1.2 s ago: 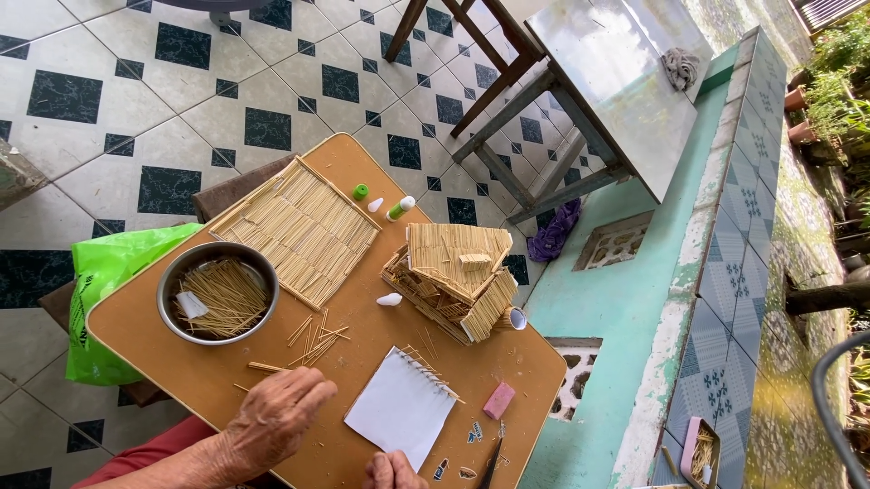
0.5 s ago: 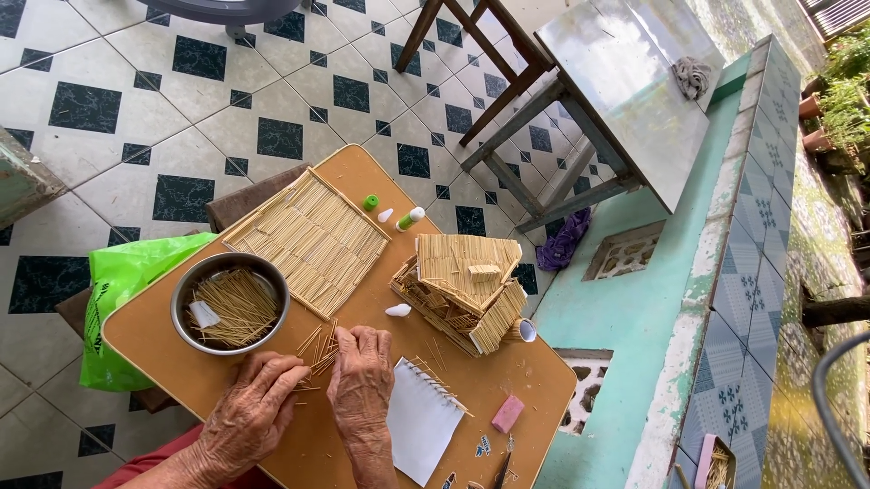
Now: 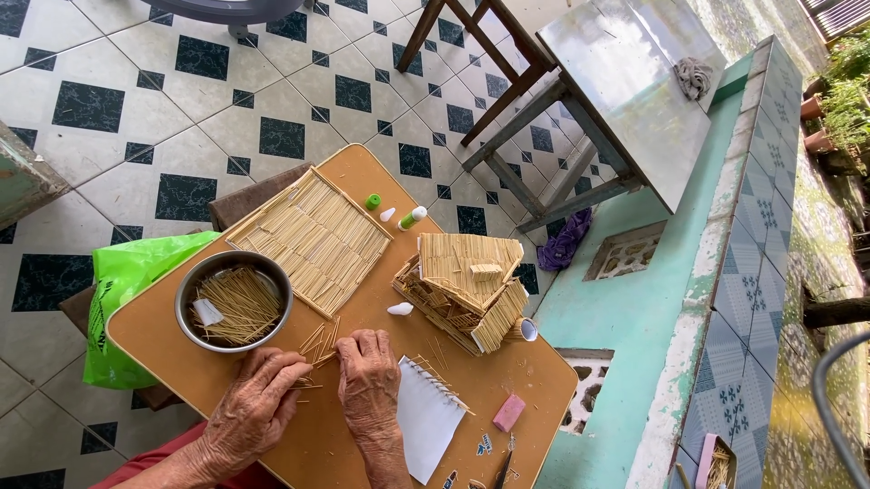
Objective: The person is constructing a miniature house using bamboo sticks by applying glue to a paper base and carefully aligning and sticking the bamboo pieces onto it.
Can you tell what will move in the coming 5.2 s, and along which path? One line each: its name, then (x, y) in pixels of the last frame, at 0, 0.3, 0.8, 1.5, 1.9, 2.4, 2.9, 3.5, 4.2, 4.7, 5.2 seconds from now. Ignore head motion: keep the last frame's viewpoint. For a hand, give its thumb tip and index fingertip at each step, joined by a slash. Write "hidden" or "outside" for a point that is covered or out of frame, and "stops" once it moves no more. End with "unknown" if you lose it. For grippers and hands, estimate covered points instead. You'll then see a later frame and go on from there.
short bamboo stick: (324, 357) (328, 358) (342, 366) hidden hidden hidden hidden hidden hidden hidden hidden
left hand: (297, 387)/(308, 363) (297, 386)/(308, 365) (331, 389)/(335, 363) (348, 380)/(352, 377) (344, 372)/(342, 377) (326, 359)/(324, 364) (362, 365)/(359, 367) (403, 347)/(397, 356) (423, 342)/(416, 348) (463, 365)/(466, 370) (437, 334)/(438, 337)
right hand: (343, 346)/(341, 347) (350, 349)/(342, 350) (347, 369)/(349, 371) (352, 382)/(350, 379) (345, 379)/(347, 376) (478, 372)/(480, 366) (445, 362)/(447, 363) (454, 365)/(446, 367) (462, 370)/(458, 374) (470, 373)/(476, 384) (463, 361)/(461, 364)

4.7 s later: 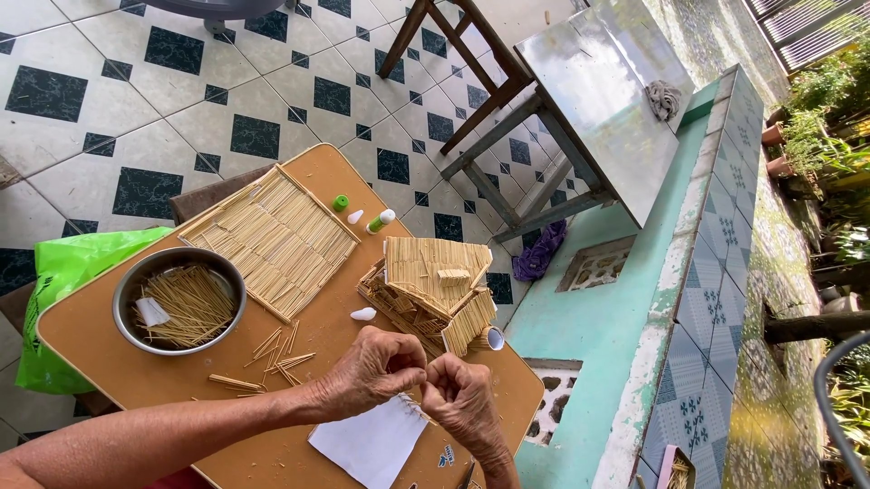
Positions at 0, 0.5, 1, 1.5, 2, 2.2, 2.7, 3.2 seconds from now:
thin bamboo sliver: hidden hidden hidden hidden (412, 364) (420, 375) (404, 391) (399, 389)
left hand: (420, 373)/(423, 378) (394, 341)/(395, 344) (365, 335)/(364, 340) (360, 339)/(359, 341) (376, 359)/(376, 361) (383, 375)/(385, 377) (399, 387)/(394, 391) (393, 385)/(392, 390)
right hand: (429, 381)/(434, 393) (425, 369)/(423, 372) (396, 368)/(400, 371) (406, 372)/(401, 375) (418, 376)/(419, 376) (423, 390)/(425, 382) (406, 400)/(420, 385) (399, 399)/(408, 392)

